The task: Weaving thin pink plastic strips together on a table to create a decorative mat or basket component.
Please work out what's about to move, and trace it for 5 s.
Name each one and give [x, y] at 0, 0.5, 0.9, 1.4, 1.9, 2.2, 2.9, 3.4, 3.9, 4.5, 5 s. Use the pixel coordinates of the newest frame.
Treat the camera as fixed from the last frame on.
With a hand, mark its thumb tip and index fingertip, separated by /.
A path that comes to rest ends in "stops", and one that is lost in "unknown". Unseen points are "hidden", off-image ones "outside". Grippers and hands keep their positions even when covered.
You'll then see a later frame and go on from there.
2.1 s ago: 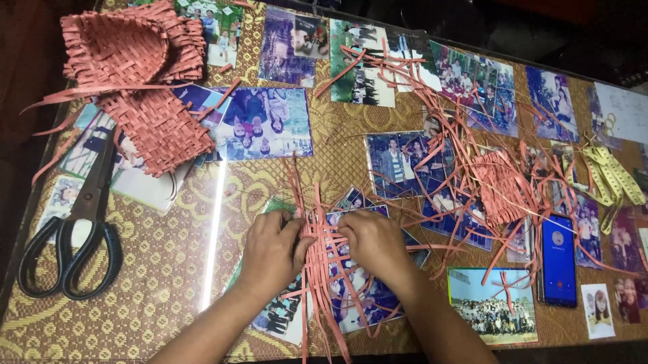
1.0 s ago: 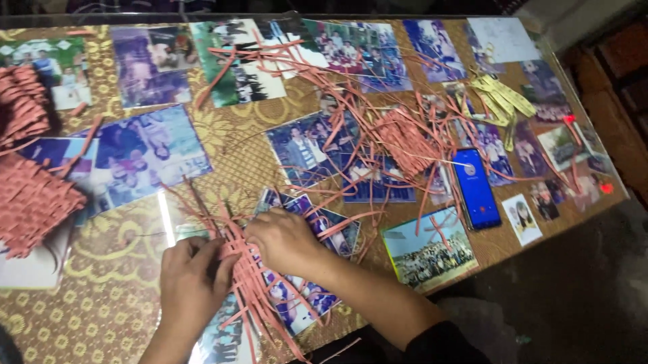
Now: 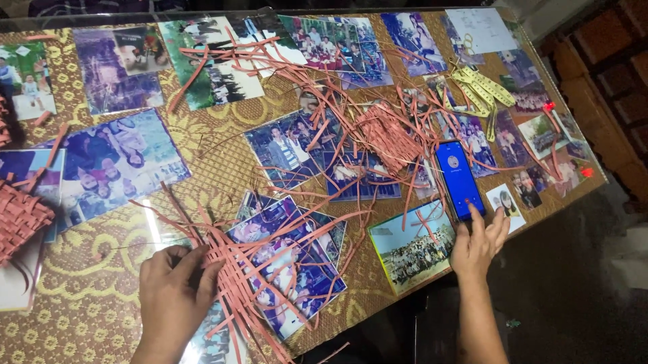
partly woven pink plastic strips: [227, 265] [230, 267] [218, 277] [215, 272] [219, 272] [220, 272] [221, 273] [217, 277] [223, 273] stops
left hand: [222, 268]/[206, 248] [223, 268]/[206, 248] [218, 270]/[204, 253] [216, 268]/[200, 253] [188, 246]/[191, 240] [166, 227]/[167, 230] [172, 182]/[177, 185] [152, 204]/[101, 175] [219, 292]/[202, 268] [226, 292]/[203, 263] [224, 292]/[203, 261]
right hand: [463, 225]/[468, 205] [461, 221]/[474, 198] [281, 261]/[271, 258] [212, 265]/[206, 259] [225, 258]/[211, 256] [221, 258]/[208, 254] [222, 258]/[210, 254] [220, 260]/[210, 254] [221, 259]/[216, 254] [226, 258]/[217, 247] [222, 257]/[217, 248]

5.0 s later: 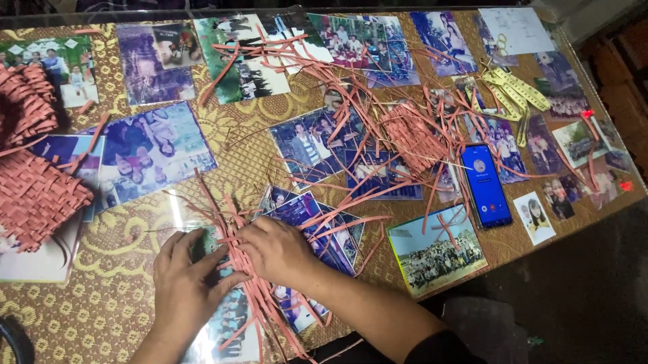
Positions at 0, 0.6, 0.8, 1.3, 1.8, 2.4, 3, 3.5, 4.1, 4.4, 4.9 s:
left hand: [245, 280]/[227, 249] [237, 272]/[225, 248] [219, 247]/[218, 240] [210, 220]/[210, 222] [212, 191]/[205, 191] [227, 250]/[231, 245] [226, 265]/[229, 264] [213, 253]/[212, 250] [213, 238]/[208, 220] [219, 244]/[218, 235] [225, 254]/[219, 244]
right hand: [244, 245]/[240, 236] [238, 248]/[236, 241] [230, 260]/[230, 238] [230, 258]/[226, 238] [232, 256]/[236, 238] [240, 257]/[241, 240] [239, 260]/[238, 243] [232, 260]/[233, 244] [227, 262]/[232, 248] stops

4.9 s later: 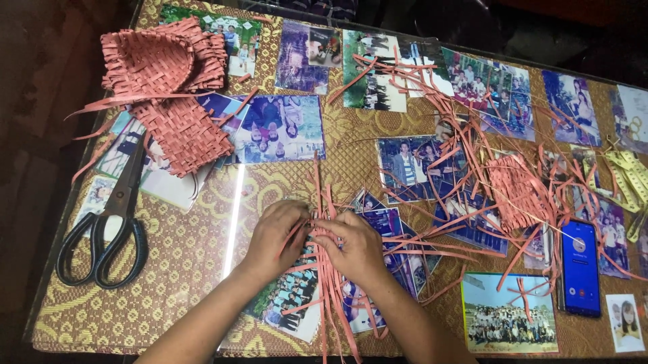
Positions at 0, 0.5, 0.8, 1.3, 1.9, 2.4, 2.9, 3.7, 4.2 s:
left hand: [312, 229]/[311, 218] [308, 237]/[314, 220] [305, 229]/[312, 196] [307, 224]/[311, 190] [307, 229]/[317, 201] [308, 225]/[318, 196] [303, 232]/[309, 198] [283, 239]/[286, 201] [278, 233]/[279, 195]
right hand: [316, 238]/[318, 225] [317, 238]/[319, 225] [317, 238]/[327, 227] [307, 252]/[313, 228] [310, 259]/[315, 229] stops

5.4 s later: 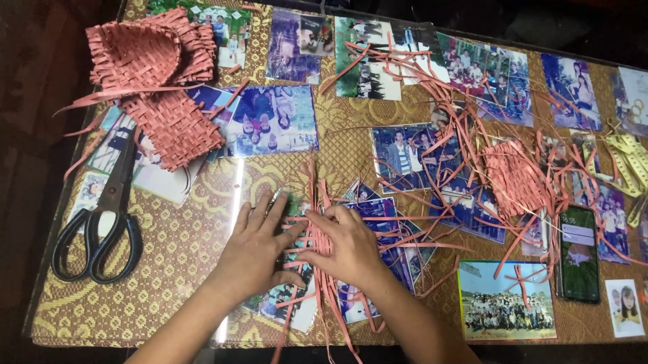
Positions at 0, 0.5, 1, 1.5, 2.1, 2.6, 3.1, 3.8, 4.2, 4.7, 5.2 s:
left hand: [307, 285]/[306, 219] [317, 284]/[304, 221] [312, 259]/[311, 231] [317, 264]/[324, 240] [312, 263]/[321, 241] [313, 263]/[322, 241] [317, 255]/[315, 243] [320, 258]/[319, 243] [313, 288]/[317, 240] [308, 274]/[310, 260] [308, 271]/[310, 256]
right hand: [299, 257]/[308, 211] [319, 239]/[313, 229] [322, 248]/[317, 230] [346, 233]/[342, 228] [343, 249]/[333, 229] [330, 252]/[333, 226] [356, 271]/[350, 269] [348, 268]/[351, 269] [350, 265]/[351, 267] [350, 265]/[349, 266] [345, 264]/[337, 261]

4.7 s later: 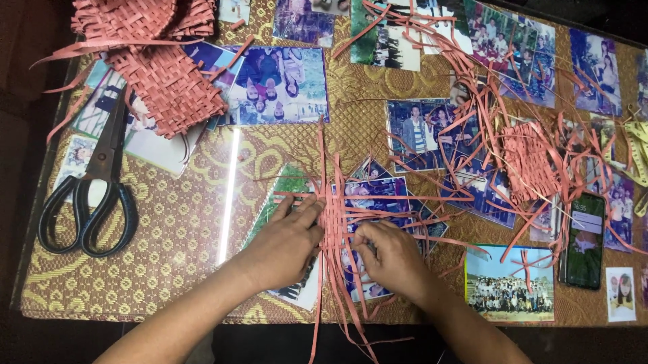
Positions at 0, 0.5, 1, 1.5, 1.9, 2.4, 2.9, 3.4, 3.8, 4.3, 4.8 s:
left hand: [318, 256]/[319, 241] [318, 253]/[320, 237] [300, 256]/[327, 226] [295, 253]/[326, 227] [292, 256]/[325, 227] [300, 250]/[324, 231] [307, 249]/[320, 239] [309, 211]/[314, 200] [334, 224]/[329, 204] [270, 257]/[274, 251] [317, 222]/[319, 196]
right hand: [360, 247]/[359, 248] [357, 247]/[348, 243] [358, 242]/[359, 234] [345, 253]/[338, 238] [348, 248]/[343, 243] [346, 253]/[339, 241] [348, 255]/[339, 243] [346, 250]/[342, 245] [343, 247]/[342, 245] [344, 252]/[336, 244] [340, 249]/[333, 244]

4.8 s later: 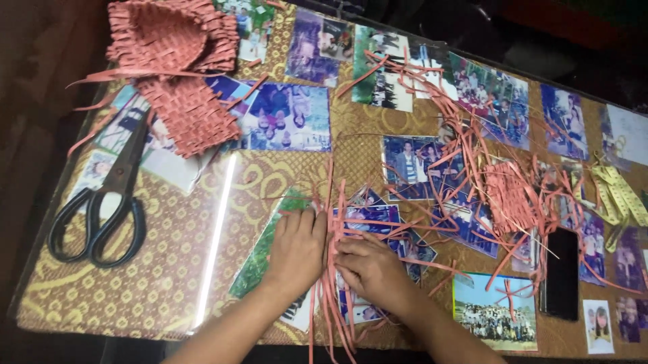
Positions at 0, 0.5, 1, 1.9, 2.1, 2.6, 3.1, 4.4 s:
left hand: [319, 238]/[322, 213] [328, 240]/[325, 216] [331, 235]/[326, 217] [317, 247]/[328, 223] [323, 242]/[329, 220] [334, 239]/[330, 222] [335, 245]/[328, 231] [315, 265]/[319, 262]
right hand: [339, 265]/[333, 260] [335, 234]/[336, 216] [345, 232]/[339, 218] [349, 229]/[344, 221] [345, 233]/[345, 220] [346, 232]/[343, 224] [347, 263]/[343, 256] [347, 264]/[342, 263]

